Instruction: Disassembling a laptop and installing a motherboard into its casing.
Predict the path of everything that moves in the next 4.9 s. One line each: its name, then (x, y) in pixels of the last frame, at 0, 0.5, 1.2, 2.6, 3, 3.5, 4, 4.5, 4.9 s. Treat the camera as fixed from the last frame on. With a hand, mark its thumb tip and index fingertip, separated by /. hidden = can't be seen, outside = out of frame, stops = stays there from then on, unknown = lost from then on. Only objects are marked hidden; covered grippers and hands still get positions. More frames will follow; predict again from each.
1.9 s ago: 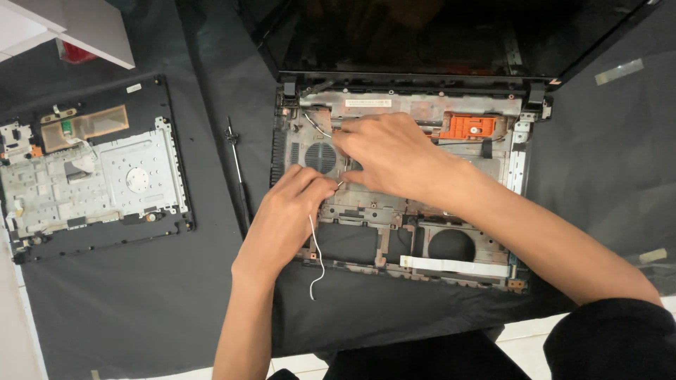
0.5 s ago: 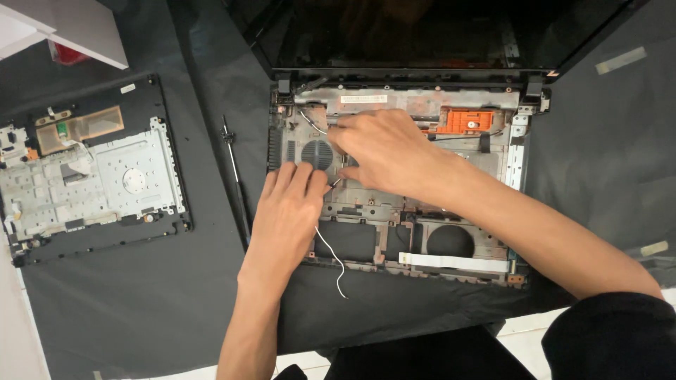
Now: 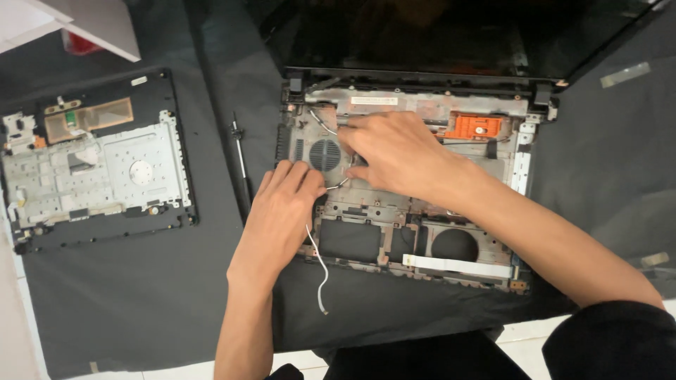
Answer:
thin white antenna cable: (309, 230) (299, 234) (319, 225) (289, 206) (312, 206) (301, 221) (298, 238) (284, 220) (290, 207)
left hand: (321, 190)/(317, 187) (301, 201)/(311, 187) (326, 227)/(332, 221) (307, 208)/(307, 199) (304, 210)/(303, 201) (305, 223)/(302, 214) (279, 305)/(292, 267) (269, 271)/(257, 249) (287, 253)/(285, 244)
right hand: (353, 178)/(356, 149) (353, 194)/(351, 186) (356, 197)/(346, 192) (353, 193)/(345, 192) (362, 196)/(339, 193) (354, 196)/(335, 195) (357, 197)/(331, 197) (360, 193)/(332, 196) (354, 191)/(332, 196)

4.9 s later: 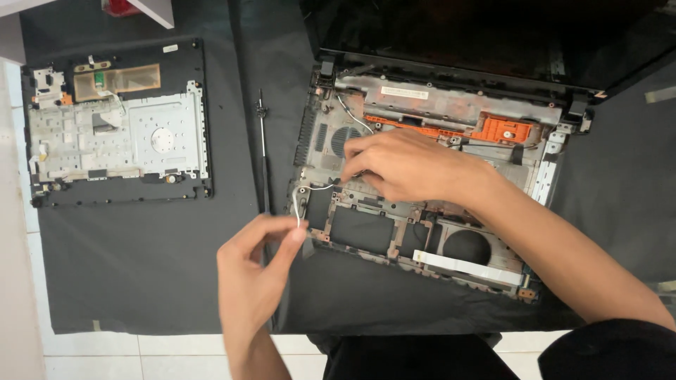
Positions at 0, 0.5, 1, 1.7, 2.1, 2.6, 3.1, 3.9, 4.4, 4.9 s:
thin white antenna cable: (307, 188) (318, 177) (329, 175) (336, 175) (337, 180) (313, 176) (313, 183) (337, 207) (340, 211) (340, 212)
left hand: (301, 233)/(299, 224) (317, 186)/(317, 180) (325, 188)/(327, 183) (326, 187)/(331, 184) (327, 191)/(331, 191) (318, 200)/(322, 188) (326, 228)/(332, 217) (344, 260)/(353, 255) (376, 300)/(381, 297) (367, 310)/(367, 304)
right hand: (372, 178)/(349, 181) (362, 197)/(348, 180) (367, 220)/(382, 199) (369, 218)/(380, 208) (348, 203)/(365, 185) (327, 178)/(336, 175) (328, 183)/(336, 175) (331, 183)/(339, 178) (339, 178)/(334, 177) (355, 190)/(330, 191)

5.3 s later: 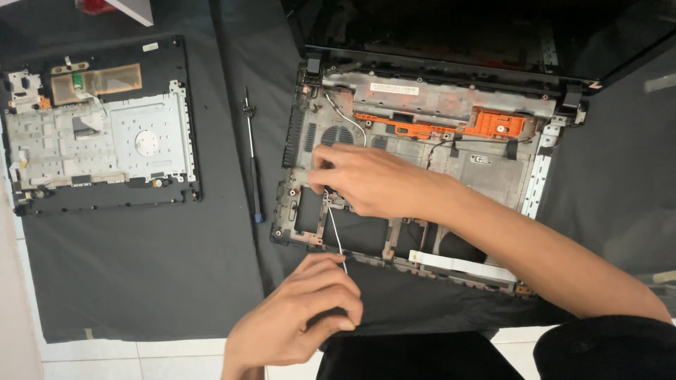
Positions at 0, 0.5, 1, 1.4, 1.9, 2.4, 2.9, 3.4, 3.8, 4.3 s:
thin white antenna cable: (332, 215) (332, 217) (334, 218) (330, 216) (328, 219) (327, 220) (338, 223) (345, 221) (349, 225) (369, 237)
left hand: (351, 327)/(348, 318) (335, 341)/(329, 332) (352, 333)/(345, 323) (356, 343)/(353, 333) (343, 343)/(339, 333) (340, 283)/(329, 273) (349, 243)/(337, 230) (351, 226)/(342, 225) (344, 246)/(341, 218) (357, 243)/(345, 218)
right hand: (345, 188)/(325, 189) (341, 187)/(326, 186) (342, 186)/(329, 183) (331, 192)/(330, 183) (360, 221)/(361, 197) (366, 228)/(369, 209) (364, 234)/(369, 211) (366, 225)/(368, 207) (366, 222)/(371, 208) (373, 221)/(366, 208)

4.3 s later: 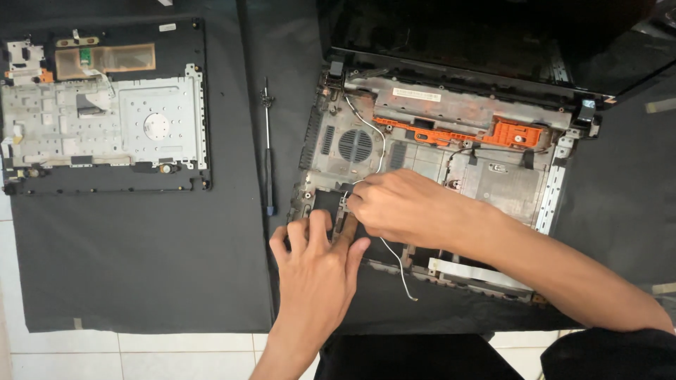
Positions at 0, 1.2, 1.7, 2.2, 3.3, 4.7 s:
thin white antenna cable: (378, 236) (362, 217) (358, 212) (375, 216) (368, 219) (368, 219)
left hand: (365, 243)/(352, 217) (376, 292)/(408, 267) (384, 258)/(377, 250) (345, 222)/(362, 206) (363, 143)/(358, 139) (327, 19)/outside
right hand: (379, 221)/(373, 207) (384, 198)/(396, 191) (429, 243)/(435, 218) (423, 272)/(433, 248) (422, 258)/(425, 247) unknown

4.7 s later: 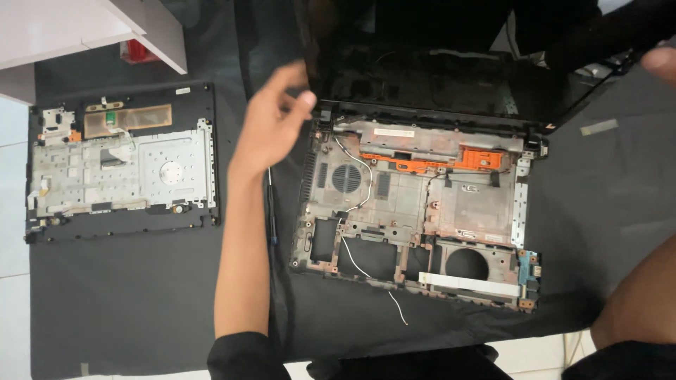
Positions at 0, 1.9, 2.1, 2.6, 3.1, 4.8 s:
black laptop palmrest cover with silver metal plate: (124, 163) (144, 157) (143, 157) (151, 162) (165, 158) (175, 203)
left hand: (308, 96)/(302, 64) (87, 187)/(42, 184) (91, 190)/(46, 188) (83, 195)/(45, 199) (82, 182)/(63, 189) unknown

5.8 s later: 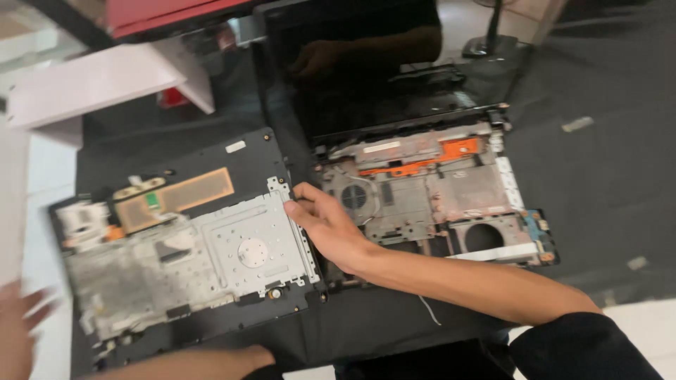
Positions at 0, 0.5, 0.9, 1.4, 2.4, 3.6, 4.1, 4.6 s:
black laptop palmrest cover with silver metal plate: (190, 251) (165, 205) (164, 214) stops
black Acer laptop lid with screen: (401, 63) (401, 63) (401, 63) (401, 63) (423, 130) (412, 219) (415, 217) (421, 215)
left hand: (15, 276)/(26, 281) (74, 228)/(57, 232) (81, 234)/(60, 236) (151, 139)/(160, 133) (294, 156)/(297, 140) (293, 217)/(319, 187) (286, 223)/(319, 185) (382, 99)/(372, 63)
right hand: (285, 207)/(280, 210) (242, 166)/(240, 169) (231, 197)/(227, 175) (576, 104)/(574, 123) (503, 108)/(516, 90) (506, 141)/(492, 135) (506, 139)/(489, 131) (515, 66)/(523, 43)

